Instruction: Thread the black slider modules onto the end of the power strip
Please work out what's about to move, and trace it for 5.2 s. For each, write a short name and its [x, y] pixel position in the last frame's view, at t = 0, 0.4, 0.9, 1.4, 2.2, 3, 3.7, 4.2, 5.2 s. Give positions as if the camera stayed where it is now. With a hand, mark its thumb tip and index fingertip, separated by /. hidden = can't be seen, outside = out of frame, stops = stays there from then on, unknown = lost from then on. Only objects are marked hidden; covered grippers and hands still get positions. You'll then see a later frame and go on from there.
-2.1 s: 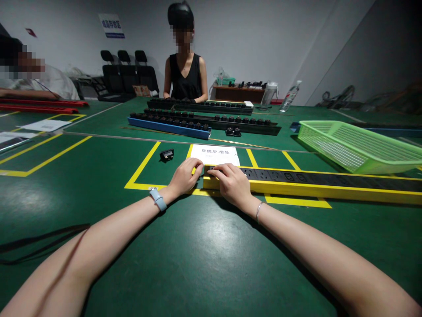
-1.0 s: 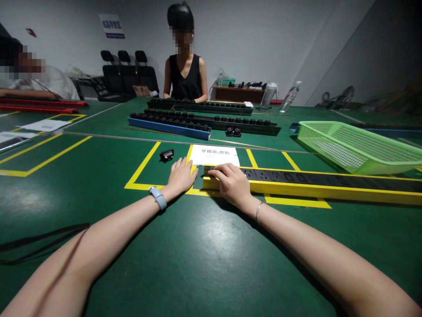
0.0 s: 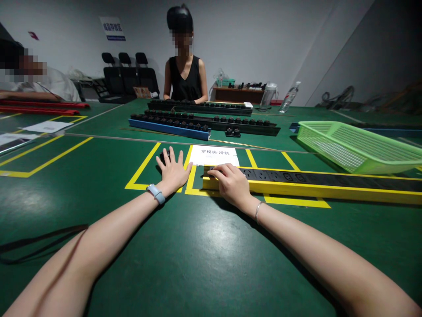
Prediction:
black socket slider module: [170, 157] [172, 157] [175, 158] [195, 167] [196, 167] [196, 167] [198, 168] [198, 170] [195, 171]
left hand: [192, 163]/[182, 152] [190, 163]/[180, 150] [189, 164]/[185, 150] [199, 169]/[201, 161] [201, 169]/[199, 163] [201, 167]/[198, 164] [203, 173]/[204, 163] [202, 177]/[209, 159] [205, 177]/[207, 164]
right hand: [219, 177]/[209, 174] [218, 177]/[209, 173] [218, 176]/[212, 174] [212, 179]/[212, 177] [211, 180]/[211, 178] stops

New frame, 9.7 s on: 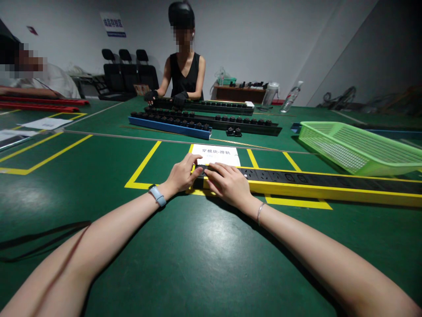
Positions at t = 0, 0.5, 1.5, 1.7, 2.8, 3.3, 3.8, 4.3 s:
left hand: [202, 168]/[202, 159] [198, 167]/[200, 166] [203, 176]/[200, 176] [204, 177]/[201, 177] [206, 179]/[201, 176] [207, 185]/[210, 166] stops
right hand: [210, 182]/[206, 172] [210, 183]/[206, 172] [213, 187]/[206, 180] [209, 202]/[203, 201] [205, 199]/[205, 201] [208, 193]/[199, 188] [203, 189]/[198, 180] [201, 187]/[201, 180]

